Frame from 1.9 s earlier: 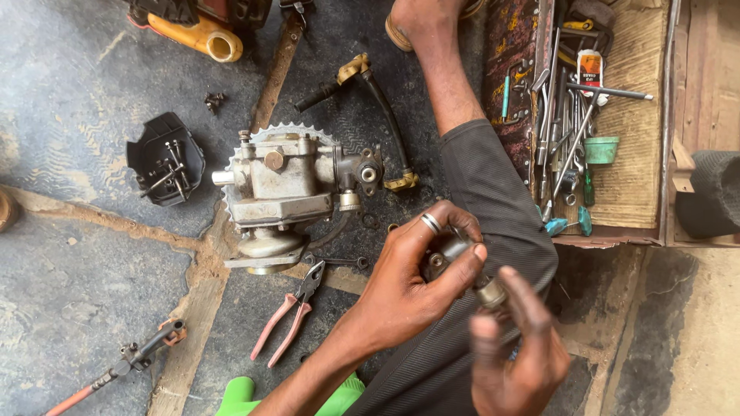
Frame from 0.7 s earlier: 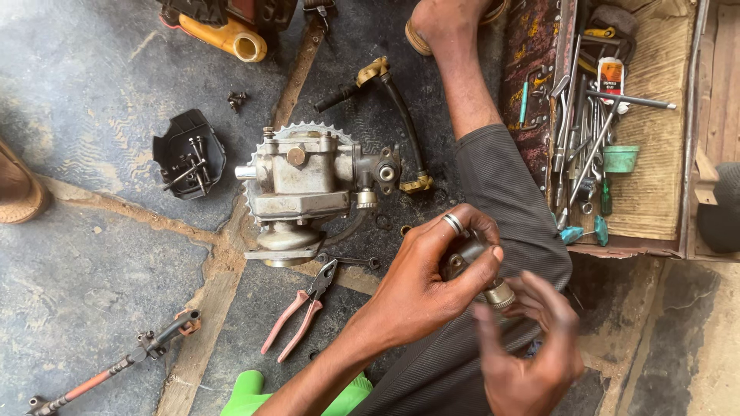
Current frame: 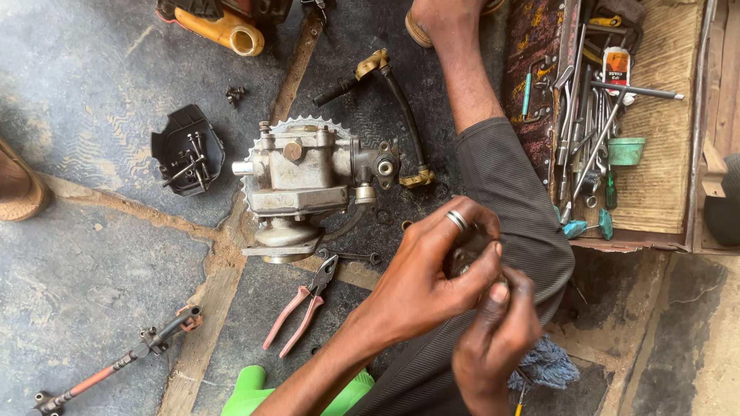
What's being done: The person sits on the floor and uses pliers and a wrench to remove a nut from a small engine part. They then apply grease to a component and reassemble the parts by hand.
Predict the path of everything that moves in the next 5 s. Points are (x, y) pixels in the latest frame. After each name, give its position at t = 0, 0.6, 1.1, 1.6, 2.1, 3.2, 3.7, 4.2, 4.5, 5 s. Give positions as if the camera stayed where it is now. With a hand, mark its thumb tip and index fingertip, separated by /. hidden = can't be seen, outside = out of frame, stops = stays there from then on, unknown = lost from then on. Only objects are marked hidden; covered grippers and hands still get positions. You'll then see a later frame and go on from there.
small metal valve housing with knurled cap: (467, 254) (461, 269) (471, 269) (451, 265) (451, 271) (233, 221) (416, 243) (455, 239) (459, 241) (441, 222)
round brass plug: hidden hidden hidden hidden hidden hidden (492, 266) (483, 249) (492, 243) hidden
left hand: (496, 254)/(492, 239) (485, 262)/(487, 238) (492, 254)/(488, 237) (497, 271)/(470, 241) (476, 309)/(467, 260) (247, 212)/(249, 163) (445, 229)/(448, 206) (485, 248)/(486, 211) (491, 267)/(492, 217) (461, 223)/(455, 203)
right hand: (495, 285)/(495, 266) (501, 269)/(466, 266) (497, 285)/(468, 269) (481, 313)/(494, 283) (453, 321)/(489, 296) (446, 231)/(456, 213) (483, 286)/(519, 265) (483, 279)/(496, 249) (484, 266)/(498, 250) (450, 260)/(460, 227)

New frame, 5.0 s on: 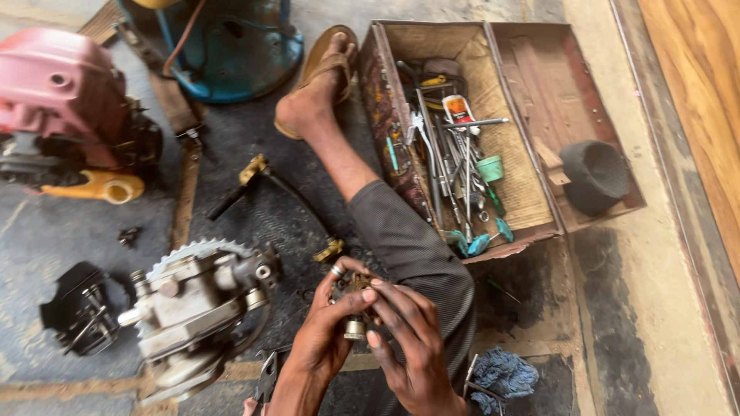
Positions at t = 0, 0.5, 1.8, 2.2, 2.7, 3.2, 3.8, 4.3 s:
red and white grease pouch: (459, 112) (459, 112) (459, 112) (465, 97) (471, 87) outside outside outside
left hand: (370, 293)/(363, 273) (360, 310)/(346, 290) (373, 321)/(365, 297) (377, 316)/(374, 305) (402, 297)/(399, 277) outside/(235, 371) outside/(150, 383) (142, 414)/(140, 379)
right hand: (374, 329)/(374, 294) (384, 297)/(385, 281) (500, 157)/(501, 149) (489, 136)/(494, 128) (532, 110)/(532, 123) (353, 315)/(344, 311) (254, 139)/(252, 128) (250, 131)/(254, 111)

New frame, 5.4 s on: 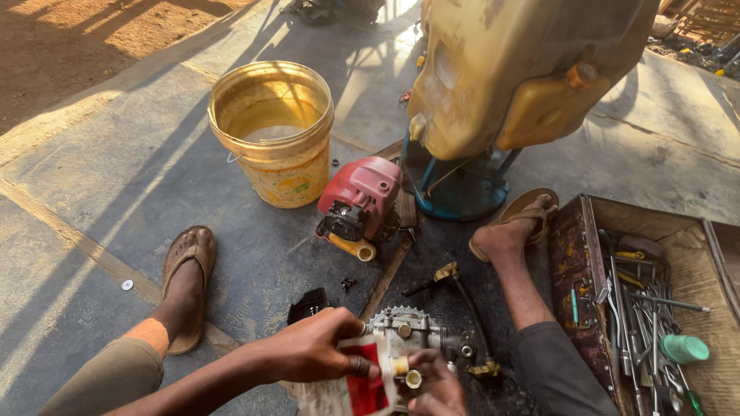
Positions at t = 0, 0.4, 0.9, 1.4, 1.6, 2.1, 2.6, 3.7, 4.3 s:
red and white grease pouch: (361, 377) (400, 368) (409, 372) (419, 366) (423, 360) (433, 366) (423, 364) (398, 380) (405, 370)
small white pouch cap: (413, 379) (421, 403) (440, 402) hidden hidden hidden hidden hidden hidden
left hand: (375, 373)/(354, 339) (389, 406)/(389, 369) (378, 397)/(375, 365) (397, 392)/(393, 387) (402, 391)/(407, 373) (389, 374)/(391, 378) (390, 363)/(391, 366) (382, 382)/(374, 372) (377, 370)/(365, 375)
right hand: (412, 406)/(409, 364) (392, 394)/(397, 360) (410, 400)/(412, 361) (424, 380)/(413, 367) (438, 345)/(432, 330) (482, 197)/(479, 187) stops

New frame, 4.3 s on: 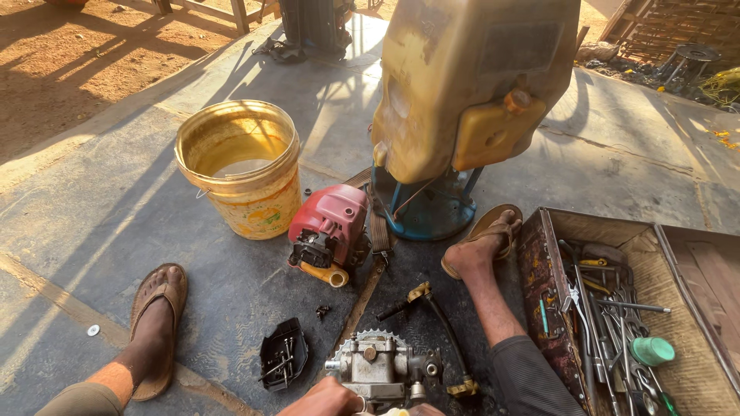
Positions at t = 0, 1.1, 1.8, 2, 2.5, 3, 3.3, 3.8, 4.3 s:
red and white grease pouch: (384, 413) outside outside outside outside outside outside outside outside
left hand: (359, 411)/outside outside outside outside outside outside outside outside/(371, 415) outside
right hand: (447, 227)/(446, 215) (405, 403)/(397, 388) outside outside outside/(394, 409) outside outside outside outside

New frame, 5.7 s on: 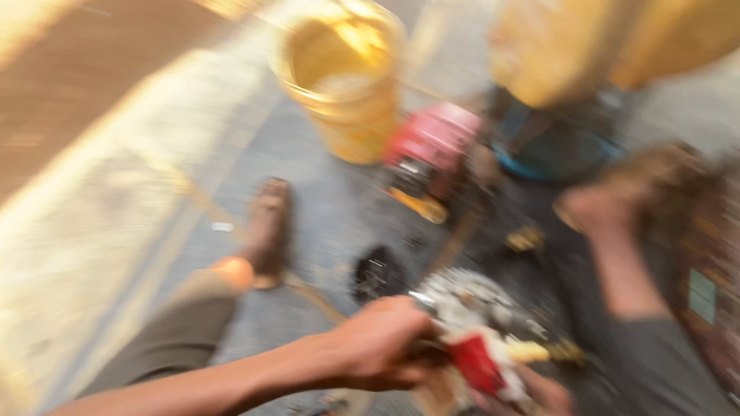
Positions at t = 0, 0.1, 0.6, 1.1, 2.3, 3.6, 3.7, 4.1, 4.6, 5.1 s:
red and white grease pouch: (476, 367) (478, 360) (485, 349) (491, 340) (442, 393) (452, 391) (451, 390) (449, 386) (447, 387) (440, 386)
small white pouch cap: hidden hidden hidden hidden (510, 401) (509, 383) (509, 383) (508, 383) (507, 386) (524, 367)
left hand: (441, 368)/(442, 354) (447, 370)/(411, 352) (451, 330)/(457, 313) (455, 375)/(469, 335) (454, 371)/(452, 357) (465, 358)/(460, 356) (464, 357)/(459, 355) (462, 351)/(454, 343) (462, 348)/(459, 338) (433, 357)/(444, 344)
right hand: (465, 363)/(460, 349) (451, 346)/(446, 333) (344, 310)/(342, 298) (412, 322)/(410, 307) (462, 387)/(460, 371) (476, 367)/(467, 351) (476, 364)/(466, 351) (472, 361)/(464, 349) (471, 360)/(465, 348) (472, 370)/(477, 343)

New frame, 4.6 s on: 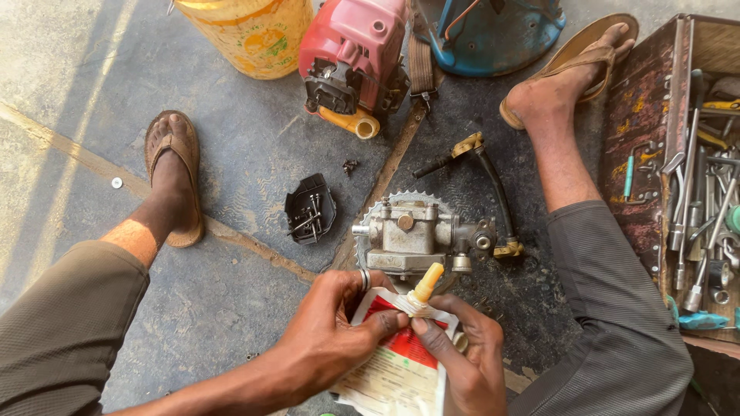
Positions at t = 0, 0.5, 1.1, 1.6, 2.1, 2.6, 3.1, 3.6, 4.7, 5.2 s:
red and white grease pouch: (395, 356) (387, 359) (385, 359) (385, 355) (399, 354) (397, 367) (384, 374) (368, 374) (367, 388) (361, 389)
small white pouch cap: (460, 342) (475, 323) (478, 332) (475, 329) (498, 321) (453, 325) (443, 319) (431, 327) (425, 340) (421, 341)
left hand: (407, 317)/(405, 303) (375, 331)/(389, 312) (387, 319)/(393, 316) (385, 317)/(390, 307) (381, 326)/(399, 320) (415, 357)/(400, 356) (403, 339)/(391, 353) (381, 349)/(371, 362) (390, 362)/(371, 359) (398, 355)/(365, 359)
right hand: (421, 322)/(416, 308) (421, 335)/(425, 304) (411, 324)/(427, 288) (406, 328)/(435, 311) (506, 335)/(544, 259) (499, 355)/(470, 268) (452, 327)/(500, 275) (442, 323)/(490, 252) (429, 344)/(478, 255) (420, 334)/(468, 250)

